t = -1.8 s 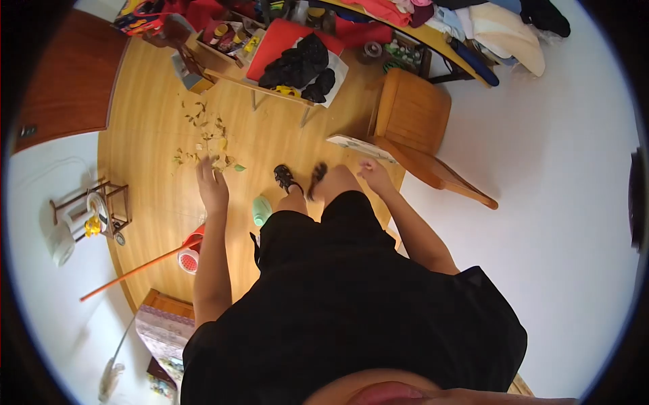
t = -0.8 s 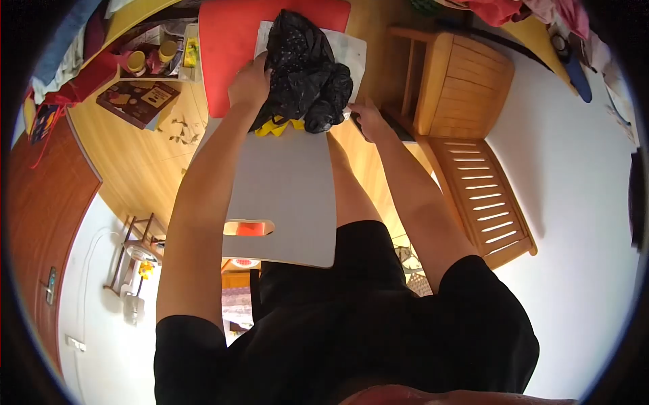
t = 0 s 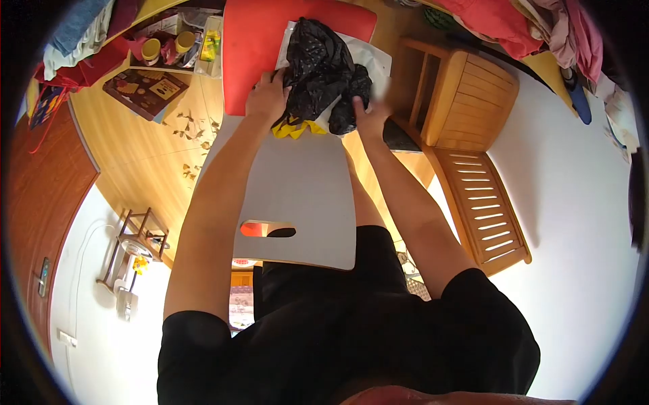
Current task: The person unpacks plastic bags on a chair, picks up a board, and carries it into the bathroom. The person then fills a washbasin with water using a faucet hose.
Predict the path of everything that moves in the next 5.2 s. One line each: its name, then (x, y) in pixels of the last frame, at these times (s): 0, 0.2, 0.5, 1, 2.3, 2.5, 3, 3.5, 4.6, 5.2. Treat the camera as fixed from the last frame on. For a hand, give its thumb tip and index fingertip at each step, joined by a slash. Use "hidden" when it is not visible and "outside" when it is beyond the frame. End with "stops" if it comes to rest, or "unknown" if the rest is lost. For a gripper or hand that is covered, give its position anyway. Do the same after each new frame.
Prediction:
small crumpled black plastic bag: (351, 99) (346, 106) (434, 116) (482, 128) (496, 112) stops
bunch of white and black plastic bags: (319, 69) (322, 73) (329, 77) (335, 82) (328, 84) (337, 76) (369, 68) (426, 88) (469, 386) outside
cream tote bag with yellow handles: (299, 128) (299, 128) (299, 128) (299, 128) (299, 128) (307, 115) (332, 77) (385, 85) (422, 325) outside
chair with red seat and gray back: (287, 139) (287, 139) (287, 139) (287, 139) (287, 139) (287, 139) (287, 139) (287, 139) (272, 186) (403, 327)
left hand: (288, 88)/(283, 68) (290, 94)/(286, 73) (291, 98)/(286, 78) (292, 99)/(289, 81) (276, 85)/(264, 85) (310, 95)/(302, 87) (349, 125)/(348, 105) (325, 210)/(329, 192) (296, 256)/(287, 249) (293, 377)/(293, 384)
right hand: (353, 101)/(376, 98) (346, 106)/(360, 107) (430, 121)/(435, 117) (477, 132)/(485, 149) (349, 97)/(359, 92) (347, 99)/(357, 92) (342, 95)/(341, 93) (392, 96)/(394, 90) (429, 289)/(446, 252) (390, 357)/(405, 327)

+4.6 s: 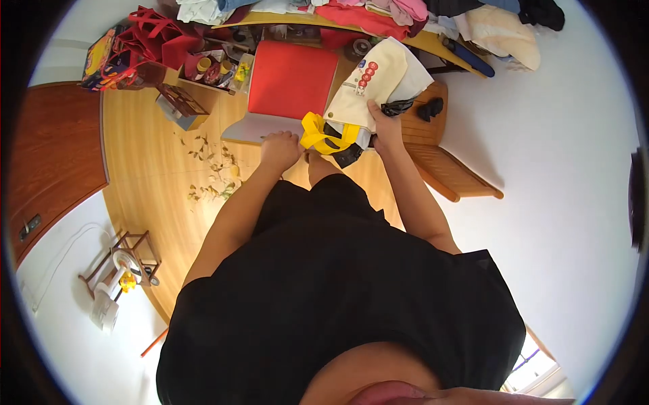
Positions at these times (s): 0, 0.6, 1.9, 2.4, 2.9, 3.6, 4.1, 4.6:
bunch of white and black plastic bags: (404, 93) (402, 117) (344, 110) (302, 98) (310, 104) (310, 92) (365, 93) (437, 171)
cream tote bag with yellow handles: (363, 91) (354, 105) (281, 166) (330, 138) (338, 130) (459, 128) (490, 149) (399, 225)
left hand: (297, 144)/(292, 143) (295, 173)/(296, 158) (324, 129)/(320, 107) (299, 121)/(311, 112) (309, 122)/(319, 120) (314, 111)/(317, 106) (357, 106)/(359, 104) (420, 187)/(424, 178)
right hand: (369, 103)/(373, 94) (361, 127)/(363, 114) (351, 120)/(351, 110) (344, 120)/(330, 105) (353, 139)/(352, 123) (472, 136)/(485, 126) (517, 165)/(513, 156) (455, 157)/(454, 147)

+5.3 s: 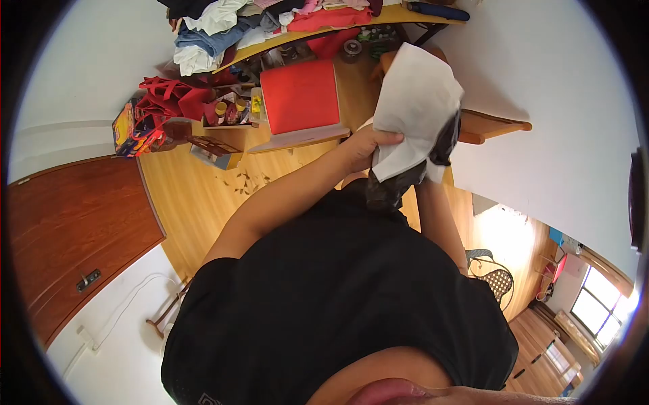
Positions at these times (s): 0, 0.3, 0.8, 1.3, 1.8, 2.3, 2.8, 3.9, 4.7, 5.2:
bunch of white and black plastic bags: (417, 116) (421, 117) (444, 160) (403, 127) (246, 118) (223, 140) (208, 170) (199, 199) (184, 175) (186, 140)
cream tote bag with yellow handles: (372, 182) (360, 178) (382, 149) (434, 177) (439, 165) (438, 130) (414, 96) stops
chair with red seat and gray back: (303, 124) (303, 124) (303, 124) (303, 124) (303, 124) (303, 124) (303, 124) (276, 114) (295, 124) (316, 136)
left hand: (402, 136)/(412, 128) (408, 136)/(422, 140) (423, 173)/(429, 166) (383, 145)/(389, 141) (247, 136)/(255, 131) (227, 154)/(236, 149) (216, 180)/(216, 176) (206, 206)/(205, 208) (186, 187)/(189, 185) (185, 152)/(190, 152)
right hand: (422, 127)/(417, 120) (401, 152)/(395, 148) (423, 160)/(418, 156) (431, 166)/(428, 161) (477, 142)/(480, 132) (483, 128)/(486, 125) (331, 120)/(329, 127) (281, 125)/(279, 127) (323, 147)/(316, 148) (375, 165)/(367, 167)

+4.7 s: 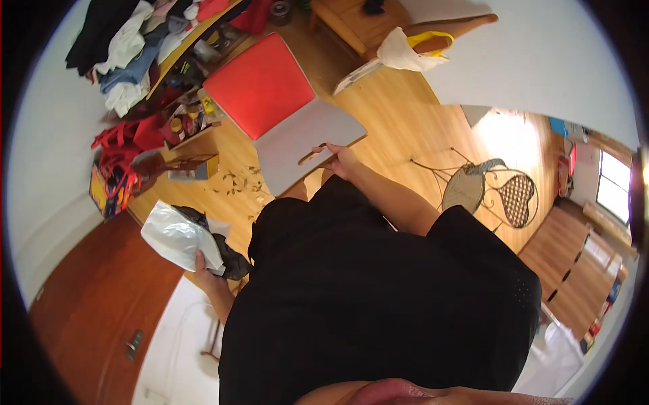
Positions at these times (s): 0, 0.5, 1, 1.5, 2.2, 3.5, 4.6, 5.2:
bunch of white and black plastic bags: (190, 238) (173, 201) (228, 159) (307, 119) (294, 112) (301, 118) (305, 114) (249, 145)
chair with red seat and gray back: (284, 117) (311, 120) (302, 114) (291, 83) (277, 71) stops
mint green spray bottle: hidden (361, 185) (361, 185) (361, 185) (361, 185) (384, 216) (392, 237) hidden
left hand: (198, 252)/(200, 244) (179, 217)/(183, 210) (223, 182)/(230, 178) (303, 134)/(301, 126) (284, 126)/(276, 99) (302, 130)/(293, 107) (304, 127)/(286, 99) (242, 172)/(229, 151)
right hand: (330, 142)/(321, 144) (392, 142)/(383, 145) (358, 138)/(351, 140) (284, 125)/(286, 121) (365, 187)/(365, 190) (386, 223)/(385, 231) (393, 227)/(399, 228) (305, 96)/(295, 103)

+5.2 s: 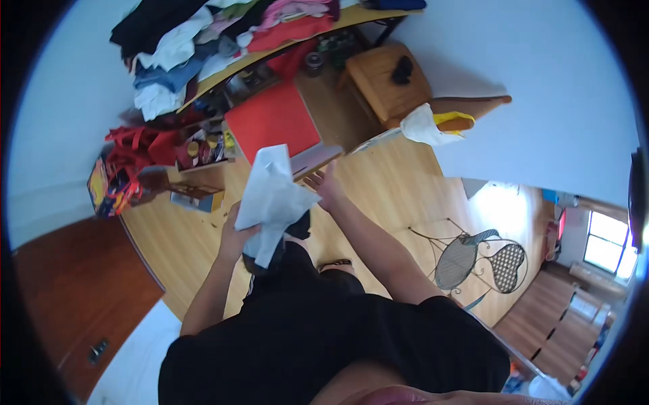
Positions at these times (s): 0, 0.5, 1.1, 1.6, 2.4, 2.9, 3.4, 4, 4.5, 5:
bunch of white and black plastic bags: (272, 200) (208, 238) (212, 218) (210, 226) (244, 264) (241, 299) (230, 301) (247, 281) (277, 278) (247, 264)
chair with red seat and gray back: (284, 140) (284, 143) (319, 187) (364, 260) (401, 297) (391, 301) (394, 309) (400, 312) (399, 312) (408, 307)
left hand: (260, 227)/(249, 202) (208, 258)/(206, 250) (210, 236)/(209, 226) (209, 243)/(204, 233) (241, 281)/(235, 271) (242, 316)/(234, 306) (233, 316)/(228, 307) (246, 299)/(241, 289) (273, 294)/(269, 285) (245, 287)/(240, 279)
right hand: (327, 163)/(313, 168) (298, 146)/(299, 145) (363, 208)/(363, 208) (405, 285)/(405, 283) (431, 328)/(430, 328) (423, 335)/(418, 338) (421, 346)/(413, 349) (421, 351)/(414, 351) (423, 347)/(417, 348) (430, 338)/(428, 339)

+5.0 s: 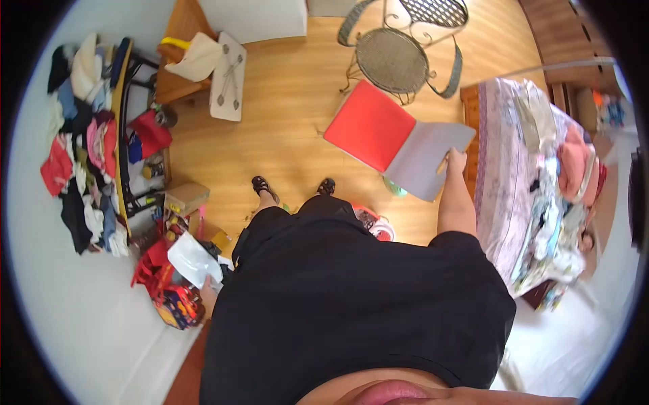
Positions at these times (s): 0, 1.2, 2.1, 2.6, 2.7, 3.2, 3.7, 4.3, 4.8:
bunch of white and black plastic bags: (197, 261) (181, 33) outside outside outside outside outside outside outside
chair with red seat and gray back: (399, 146) (391, 62) stops
wrought iron wicker chair: (391, 61) (391, 61) (391, 61) (426, 66) (431, 66) (437, 70) hidden hidden outside
left hand: (209, 276)/(209, 274) (173, 46)/(172, 42) outside outside outside outside outside outside outside
right hand: (452, 148)/(452, 151) (391, 116)/(405, 118) outside (468, 14)/(472, 18) (476, 16)/(480, 20) (475, 29)/(483, 32) (481, 8)/(483, 13) outside outside

